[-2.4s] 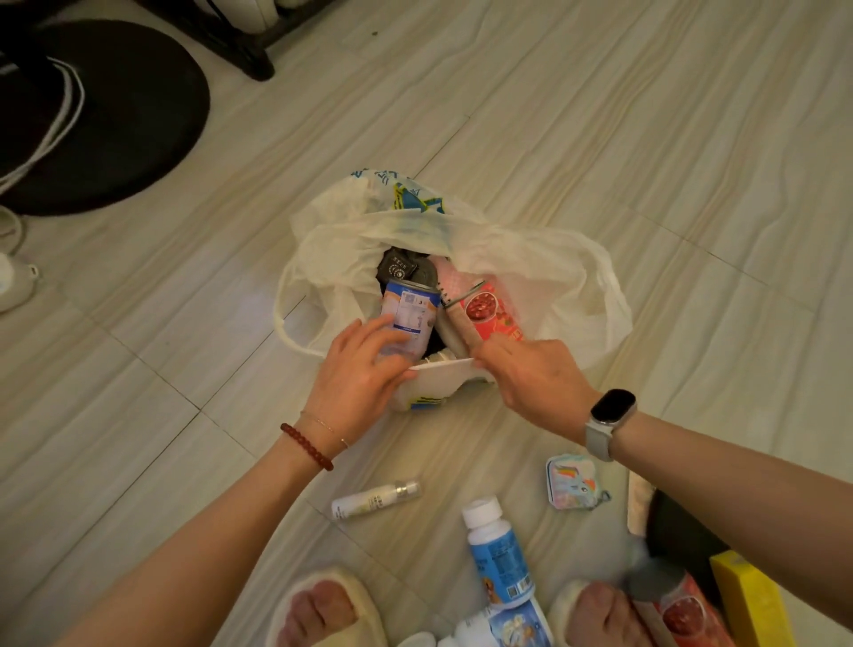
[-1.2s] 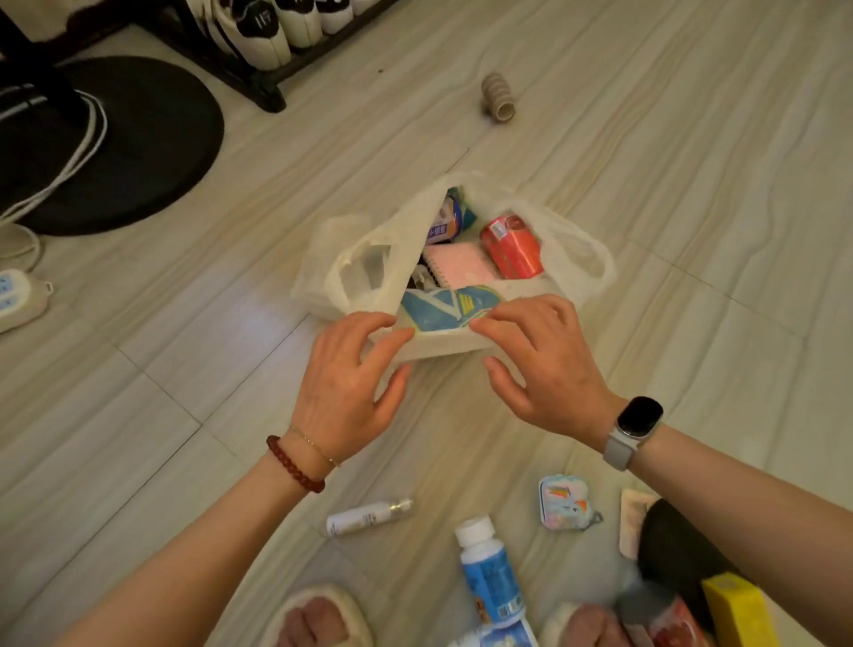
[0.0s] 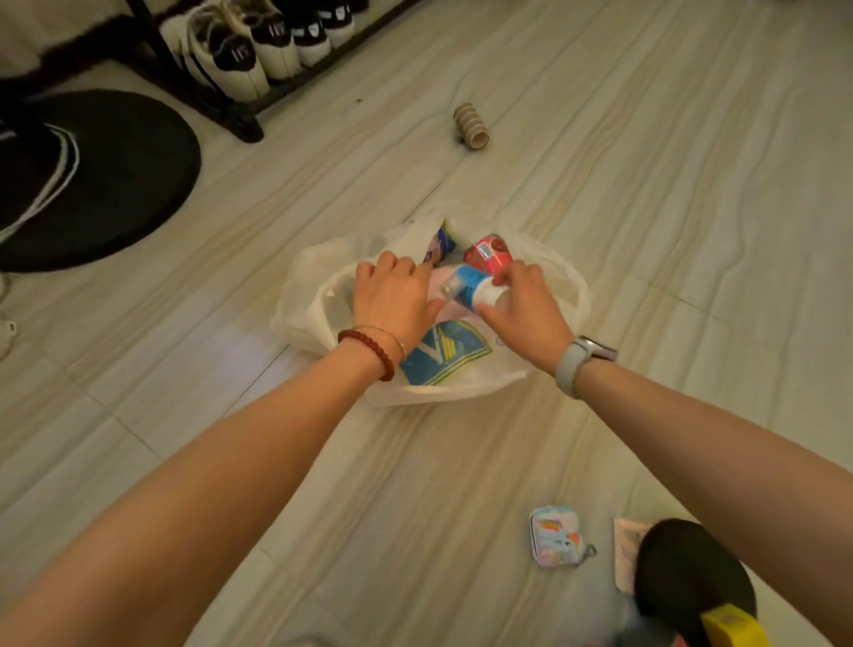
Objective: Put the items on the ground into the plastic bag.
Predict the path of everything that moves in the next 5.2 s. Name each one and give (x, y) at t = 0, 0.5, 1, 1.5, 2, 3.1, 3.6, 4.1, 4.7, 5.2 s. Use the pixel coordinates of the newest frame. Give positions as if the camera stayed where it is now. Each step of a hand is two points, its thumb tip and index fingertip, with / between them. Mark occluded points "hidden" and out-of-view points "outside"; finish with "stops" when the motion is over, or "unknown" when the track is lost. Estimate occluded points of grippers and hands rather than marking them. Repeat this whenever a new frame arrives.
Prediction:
white plastic bag: (433, 313) (449, 289) (433, 313) (444, 311) (444, 311) (444, 311) (444, 311) (444, 311) (444, 311) (439, 296)
small rainbow pony tin: (556, 535) (556, 535) (556, 535) (549, 537) (539, 383) (454, 290) stops
white bottle with pale blue label: outside outside outside outside (477, 530) (426, 327) stops
white bottle with pale blue label: hidden hidden hidden outside outside outside outside (462, 520) (415, 257) (358, 247)
red grapefruit drink can: (650, 636) (650, 636) (650, 636) (650, 636) (650, 636) outside (641, 633) (566, 525) (476, 283) (391, 286)
left hand: (443, 292)/(427, 265) (337, 223)/(348, 220) (354, 331)/(313, 296) outside/(488, 619) (480, 554)/(474, 487) outside outside/(462, 601) (449, 544)/(450, 485) (426, 281)/(398, 259) (343, 199)/(354, 202)
right hand: (477, 306)/(492, 288) (581, 253)/(568, 265) (553, 333)/(555, 307) (542, 552)/(525, 501) (518, 392)/(522, 342) outside/(602, 586) (571, 565)/(572, 531) (536, 524)/(551, 434) (459, 251)/(504, 231) (385, 276)/(399, 267)

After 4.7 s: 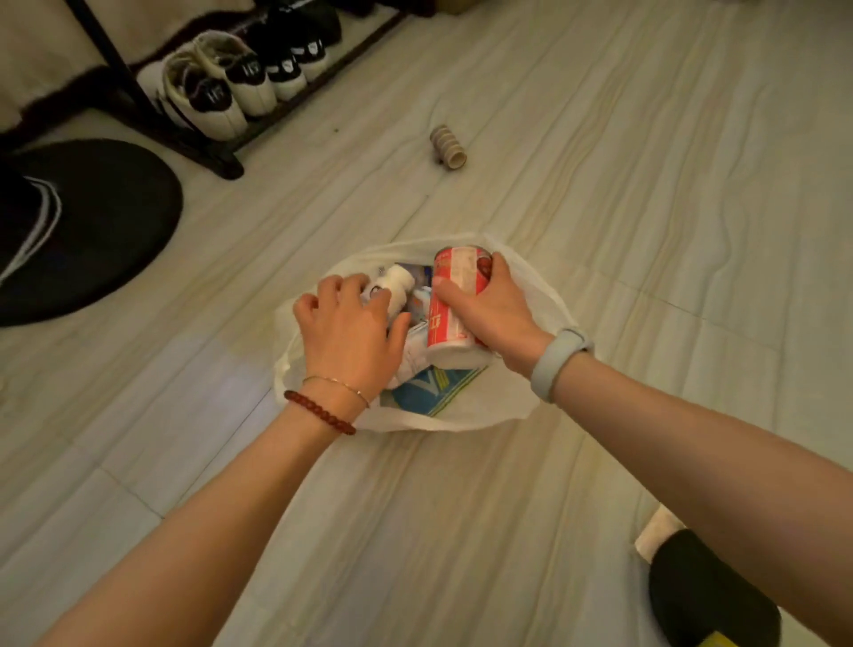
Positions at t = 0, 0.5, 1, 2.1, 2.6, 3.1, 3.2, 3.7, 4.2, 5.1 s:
white plastic bag: (426, 340) (423, 324) (412, 336) (458, 336) (455, 322) stops
white bottle with pale blue label: (389, 291) (332, 285) (332, 285) hidden hidden hidden hidden hidden hidden hidden
red grapefruit drink can: (460, 306) (376, 313) (423, 320) stops
long yellow box: (717, 640) (717, 640) (717, 640) (717, 640) outside outside (762, 644) (729, 450) (531, 316) (577, 303)
flat pink card packet: (658, 534) (658, 534) (658, 534) (658, 534) (639, 551) (622, 568) (632, 546) (641, 357) (501, 313) (490, 299)
left hand: (406, 310)/(378, 289) (317, 234)/(328, 237) (325, 242)/(336, 258) (614, 277)/(588, 264) (685, 541)/(734, 517) (650, 558)/(678, 515) (663, 534)/(674, 518) (664, 315)/(671, 291) (518, 266)/(517, 235) (714, 625)/(764, 570)
right hand: (437, 277)/(483, 252) (366, 307)/(381, 295) (527, 288)/(519, 307) (678, 356)/(651, 364) outside/(801, 614) outside outside/(795, 643) (783, 448)/(809, 414) (573, 325)/(569, 281) outside

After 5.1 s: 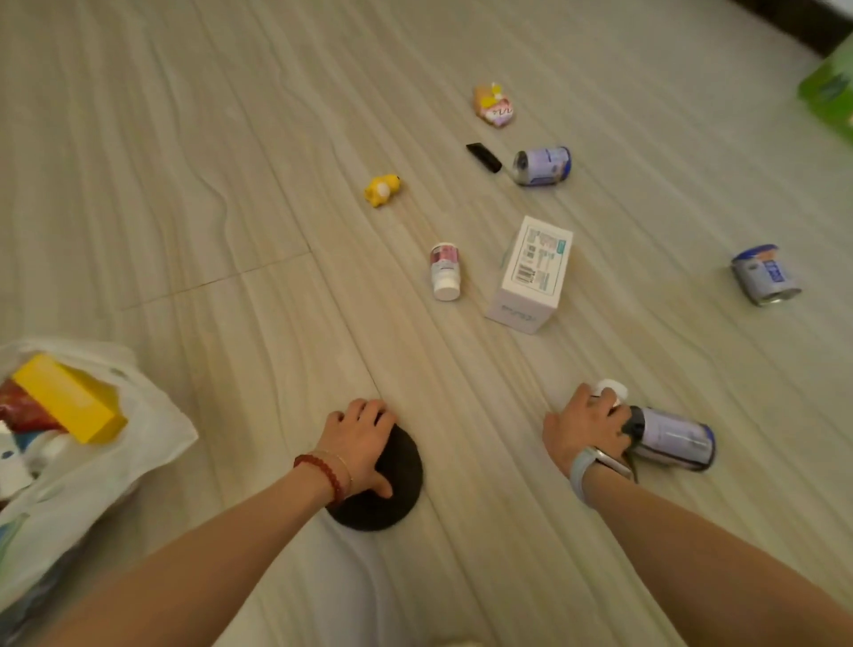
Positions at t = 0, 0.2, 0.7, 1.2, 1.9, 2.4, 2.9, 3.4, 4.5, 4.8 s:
white plastic bag: (73, 460) (73, 460) (73, 460) (73, 460) (27, 502) outside outside stops
black round pad: (377, 478) (373, 480) (242, 433) outside outside stops
white bottle with blue and white label: (606, 398) (598, 404) (391, 362) outside outside stops
metal nippers: (629, 460) (629, 460) (629, 460) (629, 460) (629, 460) (629, 460) (629, 460) (629, 460) (475, 343) (200, 320)
lavender and blue can: (670, 438) (670, 438) (670, 438) (670, 438) (670, 438) (670, 438) (670, 438) (670, 438) (541, 414) (361, 346)
left hand: (392, 486)/(396, 413) (391, 455)/(387, 418) (224, 393)/(213, 369) outside outside outside (33, 268)/(27, 210) (511, 386)/(505, 347) (432, 317)/(421, 315) (148, 315)/(137, 320)
right hand: (561, 418)/(587, 396) (572, 414)/(582, 399) (368, 384)/(376, 348) outside (88, 389)/(147, 379) outside (191, 316)/(182, 271) (641, 407)/(645, 372) (538, 416)/(556, 404) (327, 350)/(373, 287)

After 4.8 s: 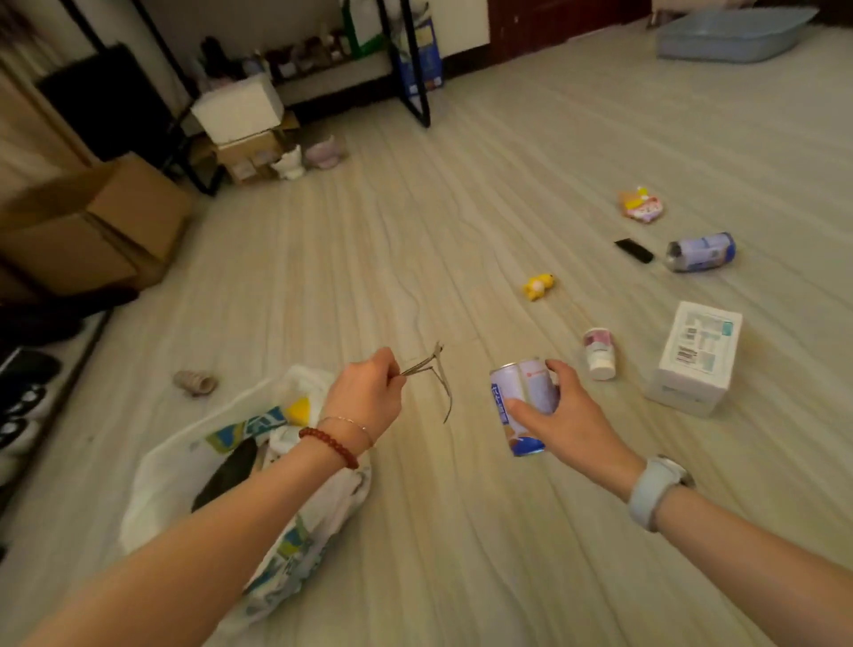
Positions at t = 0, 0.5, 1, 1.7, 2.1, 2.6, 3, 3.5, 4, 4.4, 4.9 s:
white plastic bag: (247, 487) (247, 487) (247, 487) (247, 487) (247, 487) (247, 487) (247, 487) (247, 487) (247, 487) (235, 486) (229, 486)
metal nippers: (432, 374) (160, 450) (211, 500) hidden hidden hidden hidden (236, 483) hidden hidden hidden
lavender and blue can: (526, 406) (195, 394) (257, 457) (264, 446) stops
white bottle with pink label: (600, 352) (600, 352) (600, 352) (600, 352) (600, 352) (596, 341) (571, 348) (306, 332) (103, 435) (117, 467) (89, 439)
white carton with teal print: (696, 356) (696, 356) (696, 356) (696, 356) (696, 356) (694, 347) (684, 357) (426, 317) (188, 450) (155, 492) (140, 495)
left hand: (399, 371)/(392, 374) (156, 460)/(154, 471) (206, 503)/(199, 513) (283, 373)/(276, 349) (504, 327)/(495, 304) (615, 353)/(580, 350) (575, 358)/(562, 361) (314, 345)/(302, 337) (113, 441)/(101, 443) (124, 472)/(116, 477) (106, 448)/(77, 439)
right hand: (505, 401)/(537, 358) (182, 395)/(225, 343) (236, 459)/(264, 416) (355, 369)/(343, 357) (613, 336)/(645, 316) (653, 364)/(703, 340) (655, 370)/(695, 340) (433, 331)/(447, 299) (207, 480)/(202, 426) (165, 525)/(173, 471) (174, 529)/(170, 451)

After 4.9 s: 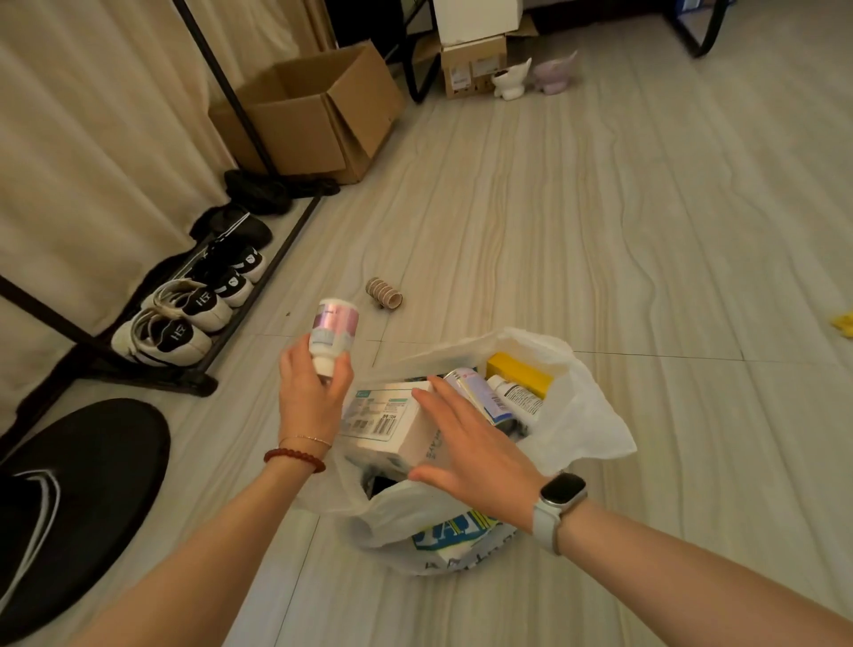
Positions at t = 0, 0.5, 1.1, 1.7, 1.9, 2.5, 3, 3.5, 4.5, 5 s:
white plastic bag: (460, 447) (443, 455) (438, 449) (461, 460) stops
white bottle with pink label: (332, 335) (421, 341) (472, 382) hidden hidden hidden hidden hidden hidden hidden
left hand: (345, 350)/(320, 330) (427, 363)/(404, 330) (526, 427)/(518, 415) (756, 264)/(763, 222) outside unknown
right hand: (400, 469)/(407, 381) (559, 368)/(569, 371) (581, 359)/(579, 365) outside outside unknown

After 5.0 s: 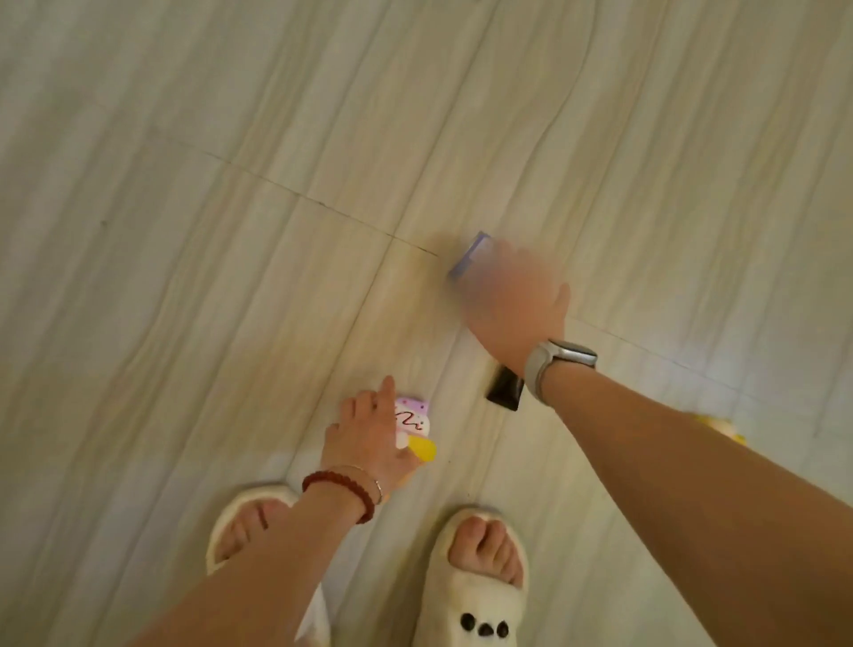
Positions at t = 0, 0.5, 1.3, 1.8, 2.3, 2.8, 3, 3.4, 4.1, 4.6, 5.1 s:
ice cream shaped toy fan: (411, 430) (446, 350) hidden hidden outside outside outside outside outside outside outside
lavender and blue can: (480, 267) (694, 362) hidden hidden outside outside outside outside outside outside outside
left hand: (425, 446)/(387, 371) (523, 358)/(419, 262) unknown
right hand: (473, 304)/(505, 239) (657, 365)/(672, 348) unknown

